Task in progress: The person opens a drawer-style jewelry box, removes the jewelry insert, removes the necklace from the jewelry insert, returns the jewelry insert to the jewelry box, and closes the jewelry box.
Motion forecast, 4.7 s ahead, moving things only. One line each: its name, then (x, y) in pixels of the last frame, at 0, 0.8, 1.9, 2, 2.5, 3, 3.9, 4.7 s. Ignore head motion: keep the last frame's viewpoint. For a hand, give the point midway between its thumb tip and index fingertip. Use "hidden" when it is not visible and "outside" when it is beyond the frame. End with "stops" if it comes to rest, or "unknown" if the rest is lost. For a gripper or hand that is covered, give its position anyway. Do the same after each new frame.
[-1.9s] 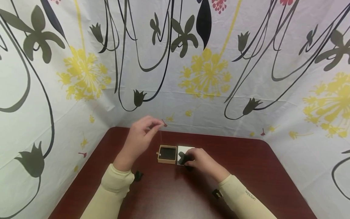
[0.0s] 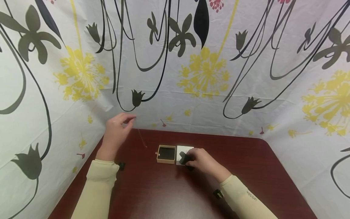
thin chain necklace with pendant: (141, 136) (136, 136) (131, 139) (131, 139) (131, 140) (131, 142) (131, 144) (132, 147)
left hand: (137, 118) (131, 119) (129, 122) (129, 123) (129, 125) (130, 128) (131, 132) (132, 137)

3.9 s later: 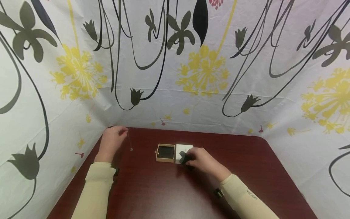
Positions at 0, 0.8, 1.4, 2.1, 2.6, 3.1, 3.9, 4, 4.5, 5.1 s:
black jewelry insert: (186, 159) (186, 159) (186, 159) (186, 159) (187, 159) (187, 159) (187, 159) (187, 159) (184, 156) (181, 153)
left hand: (130, 131) (131, 136) (132, 139) (134, 144) (134, 147) (135, 147) (134, 147) (135, 147) (136, 145) (135, 143)
right hand: (190, 161) (189, 161) (189, 162) (190, 161) (190, 161) (190, 161) (190, 162) (190, 162) (188, 154) (183, 150)

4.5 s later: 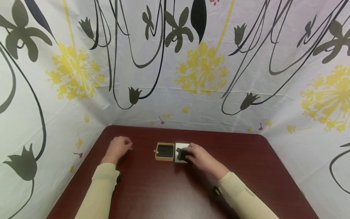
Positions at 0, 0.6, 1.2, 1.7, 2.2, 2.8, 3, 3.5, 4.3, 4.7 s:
black jewelry insert: (183, 155) (180, 152) (172, 151) (166, 150) (164, 150) (164, 150) (163, 151) stops
right hand: (187, 153) (182, 149) (175, 150) (170, 149) (168, 148) (168, 149) (168, 150) (167, 151) (165, 152) (165, 152)

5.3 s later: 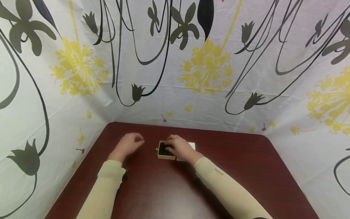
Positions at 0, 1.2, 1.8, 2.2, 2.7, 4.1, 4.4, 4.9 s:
left hand: (147, 142) (159, 146) (160, 148) (161, 149) (162, 149) stops
right hand: (168, 147) (185, 152) stops

